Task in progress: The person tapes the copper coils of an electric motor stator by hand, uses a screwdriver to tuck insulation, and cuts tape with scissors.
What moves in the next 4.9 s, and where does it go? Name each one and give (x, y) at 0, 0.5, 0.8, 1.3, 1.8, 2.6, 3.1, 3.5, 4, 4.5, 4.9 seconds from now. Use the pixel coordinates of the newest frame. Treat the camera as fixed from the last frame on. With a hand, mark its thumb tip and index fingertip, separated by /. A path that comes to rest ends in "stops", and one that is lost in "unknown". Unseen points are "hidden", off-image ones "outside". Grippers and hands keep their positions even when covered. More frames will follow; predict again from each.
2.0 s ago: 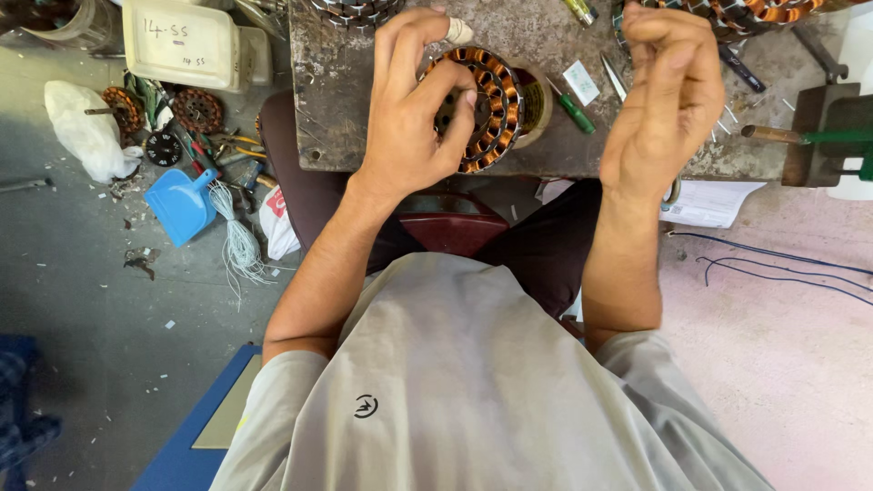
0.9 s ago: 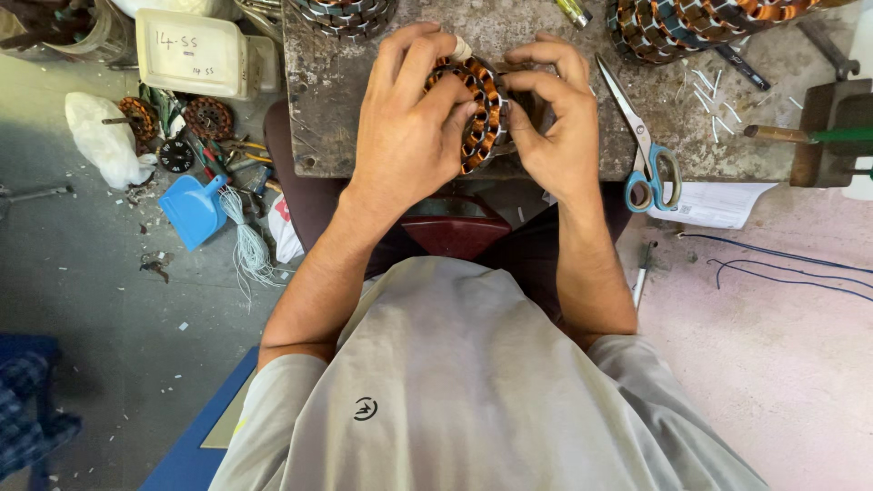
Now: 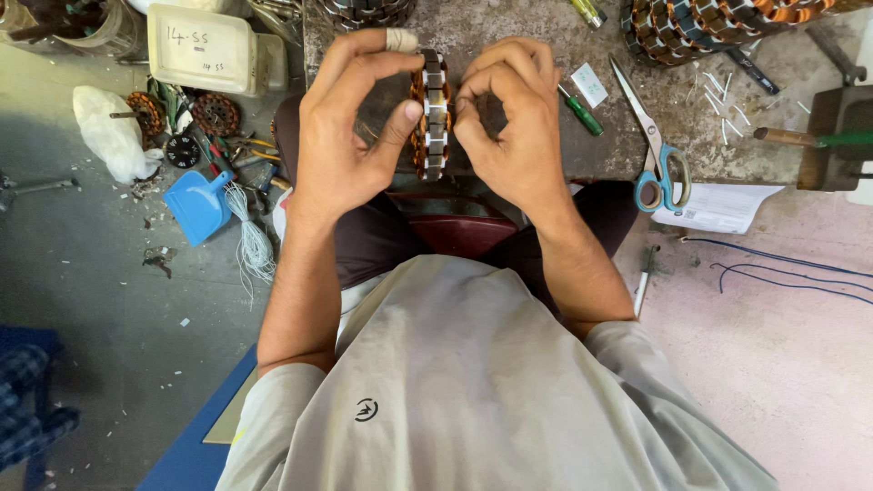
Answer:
copper-wound motor stator: (432, 115) (432, 115) (434, 115) (434, 115) (434, 115) (434, 115) (439, 103) (443, 94) (398, 95) stops
left hand: (419, 109)/(415, 75) (415, 105)/(448, 81) (419, 102)/(451, 82) (398, 131)/(398, 122) (405, 133)/(402, 130) (407, 127)/(402, 121) (393, 126)/(383, 123) (395, 136)/(383, 137) (418, 153)/(401, 149) (427, 170)/(405, 151) (429, 154)/(416, 123)
right hand: (466, 107)/(470, 103) (527, 95)/(534, 92) (556, 102)/(563, 101) (534, 139)/(557, 133) (491, 156)/(510, 150) (442, 191)/(486, 135) (485, 142)/(529, 95) (500, 125)/(541, 85) (452, 163)/(453, 152) (434, 148)/(427, 141) (419, 155)/(431, 142)

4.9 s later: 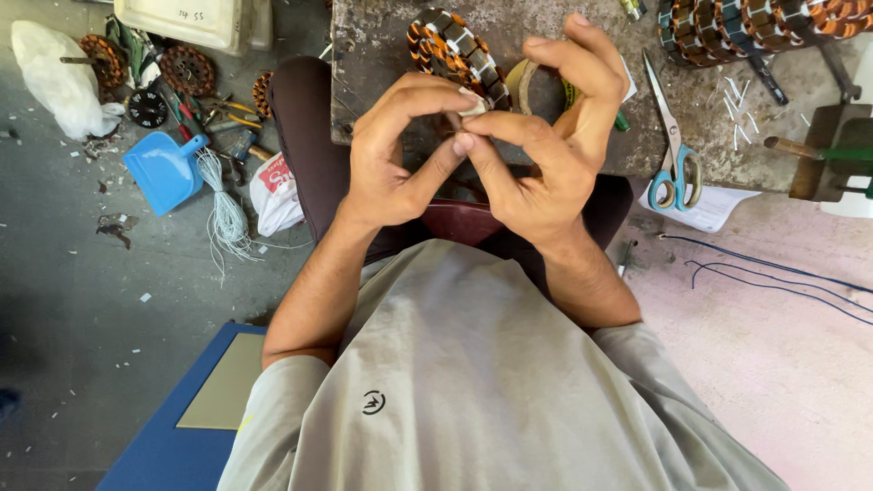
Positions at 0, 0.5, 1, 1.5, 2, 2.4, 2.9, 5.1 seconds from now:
copper-wound motor stator: (458, 63) (458, 63) (454, 84) (458, 83) (457, 84) (482, 94) (496, 102) (540, 111)
left hand: (467, 136)/(462, 100) (467, 136)/(461, 126) (436, 110)/(429, 109) (436, 107)/(430, 110) (445, 98)/(434, 101) (455, 101)/(447, 95) (464, 117)/(461, 95) (503, 200)/(477, 52)
right hand: (458, 136)/(476, 123) (492, 127)/(505, 117) (510, 103)/(526, 96) (510, 102)/(526, 94) (504, 109)/(522, 99) (512, 119)/(520, 100) (509, 121)/(516, 106) (757, 116)/(759, 102)

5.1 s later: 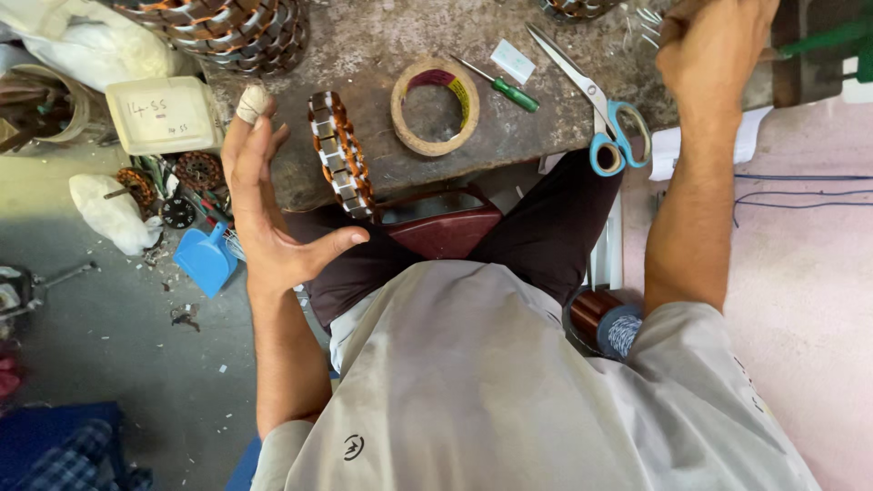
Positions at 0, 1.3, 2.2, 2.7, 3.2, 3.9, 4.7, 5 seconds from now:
blue-handled scissors: (599, 102) (599, 102) (599, 102) (599, 102) (599, 102) (599, 102) (626, 96) (612, 216)
short white insulation sleeve: hidden (560, 206) (538, 204) (544, 210) (548, 218) (548, 223) (564, 197) (574, 169)
left hand: (373, 237)/(261, 130) (551, 212)/(552, 201) (533, 205)/(529, 201) (538, 212)/(545, 210) (541, 221)/(546, 217) (546, 237)/(545, 225) (547, 198)/(545, 198) (556, 175)/(554, 172)
right hand: (684, 27)/(677, 11) (573, 208)/(571, 197) (545, 210)/(548, 195) (551, 211)/(555, 203) (554, 219)/(556, 210) (555, 223)/(558, 215) (635, 151)/(656, 122) (596, 288)/(588, 230)

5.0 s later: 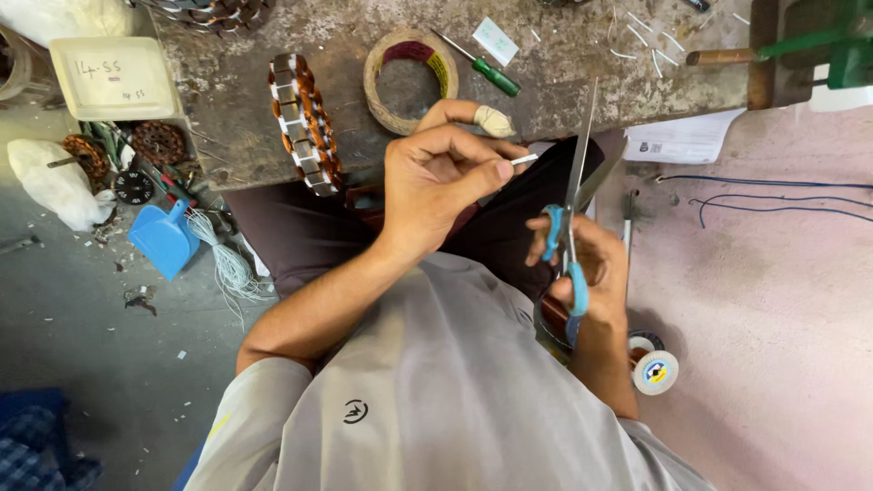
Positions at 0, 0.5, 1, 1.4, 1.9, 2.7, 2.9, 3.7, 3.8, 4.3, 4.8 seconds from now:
blue-handled scissors: (570, 211) (538, 206) (572, 193) (594, 181) (603, 184) (560, 183) (561, 184) (584, 177) (608, 179) (559, 182) (599, 159)
short white insulation sleeve: (521, 160) (529, 162) (541, 136) (570, 88) (567, 75) (550, 72) stops
short white insulation sleeve: hidden hidden hidden hidden hidden (578, 125) (577, 125) (565, 137) (561, 136) (551, 135) (555, 144)
left hand: (505, 165)/(503, 163) (512, 163)/(511, 161) (533, 138)/(523, 140) (545, 99)/(570, 79) (556, 75)/(564, 65) (574, 126)/(570, 116) (573, 127)/(567, 119) (561, 136)/(558, 131) (559, 134)/(553, 128) (553, 132)/(544, 130) (558, 144)/(556, 141)
right hand: (547, 285)/(544, 225) (512, 276)/(520, 244) (535, 245)/(542, 230) (552, 221)/(554, 207) (558, 225)/(556, 207) (522, 239)/(537, 216) (523, 241)/(539, 218) (551, 235)/(563, 216) (567, 236)/(577, 213) (531, 242)/(548, 213) (561, 211)/(580, 189)

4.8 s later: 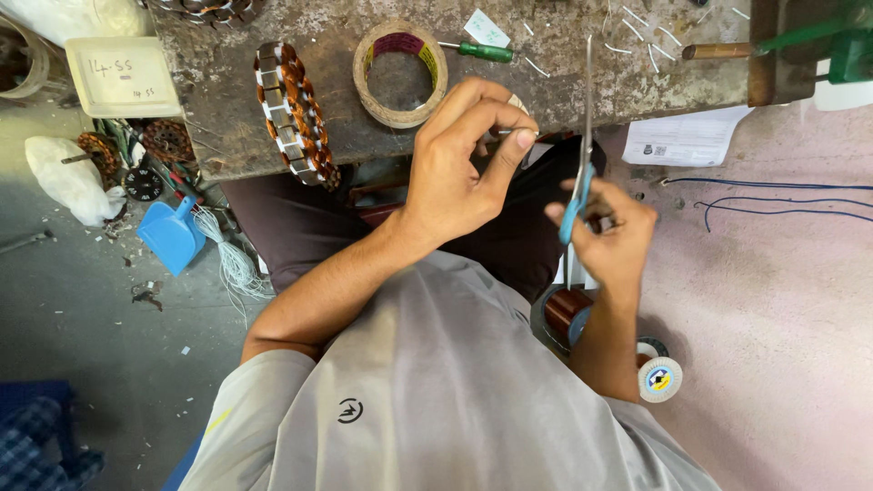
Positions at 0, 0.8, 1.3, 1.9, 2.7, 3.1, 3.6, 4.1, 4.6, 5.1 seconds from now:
copper-wound motor stator: (296, 116) (296, 116) (296, 116) (296, 116) (287, 121) (287, 123) (284, 127) (282, 137) (291, 156) (278, 160)
blue-handled scissors: (584, 153) (606, 77) stops
short white insulation sleeve: (527, 132) (478, 221) (435, 230) (323, 133) (314, 141) (312, 141) (302, 139) (300, 146) hidden hidden
left hand: (530, 132)/(527, 129) (472, 226)/(472, 216) (436, 241)/(423, 216) (329, 224)/(179, 106) (342, 217)/(258, 84) (341, 210)/(258, 90) (335, 205)/(252, 89) (336, 209)/(257, 102) (336, 206)/(256, 119) (331, 220)/(225, 139)
right hand: (547, 207)/(566, 184) (495, 227)/(495, 204) (439, 221)/(447, 212) (342, 139)/(346, 123) (332, 140)/(341, 128) (330, 140)/(338, 131) (315, 141)/(324, 129) (306, 151)/(311, 136) (333, 160)/(352, 144) (329, 170)/(352, 147)

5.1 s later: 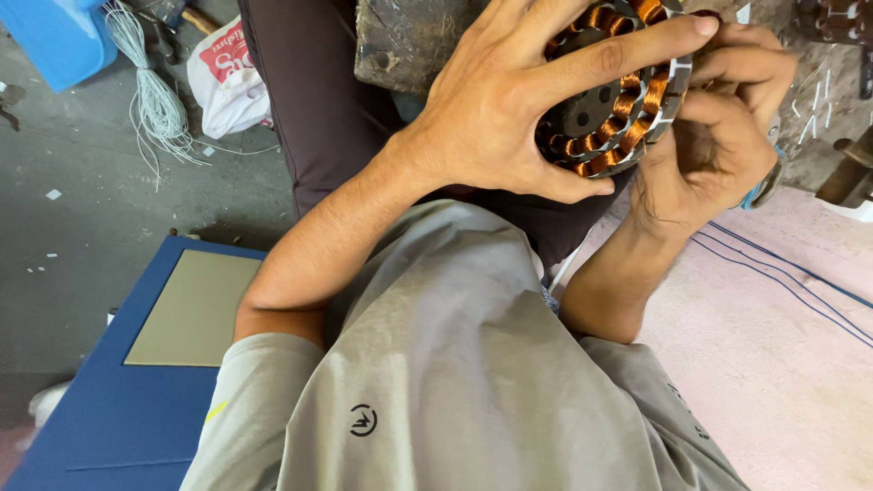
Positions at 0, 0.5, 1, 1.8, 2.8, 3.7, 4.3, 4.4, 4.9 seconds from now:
copper-wound motor stator: (614, 87) (603, 83) (613, 87) (605, 80) (573, 56) (534, 59) (516, 57) (517, 57) (553, 67)
green-handled screwdriver: (748, 53) (748, 53) (748, 53) (748, 53) (748, 53) (852, 102) (643, 147) (640, 144) (598, 122)
left hand: (569, 176)/(663, 45) (568, 170)/(654, 39) (567, 176)/(663, 44) (563, 169)/(662, 31) (563, 173)/(615, 3) (517, 152)/outside (492, 152)/outside (496, 154)/outside (529, 168)/(584, 12)
right hand: (635, 128)/(652, 107) (627, 107)/(640, 103) (629, 120)/(644, 106) (631, 123)/(634, 96) outside (854, 118)/outside (676, 175)/(686, 148) (671, 169)/(684, 143) (624, 147)/(643, 118)

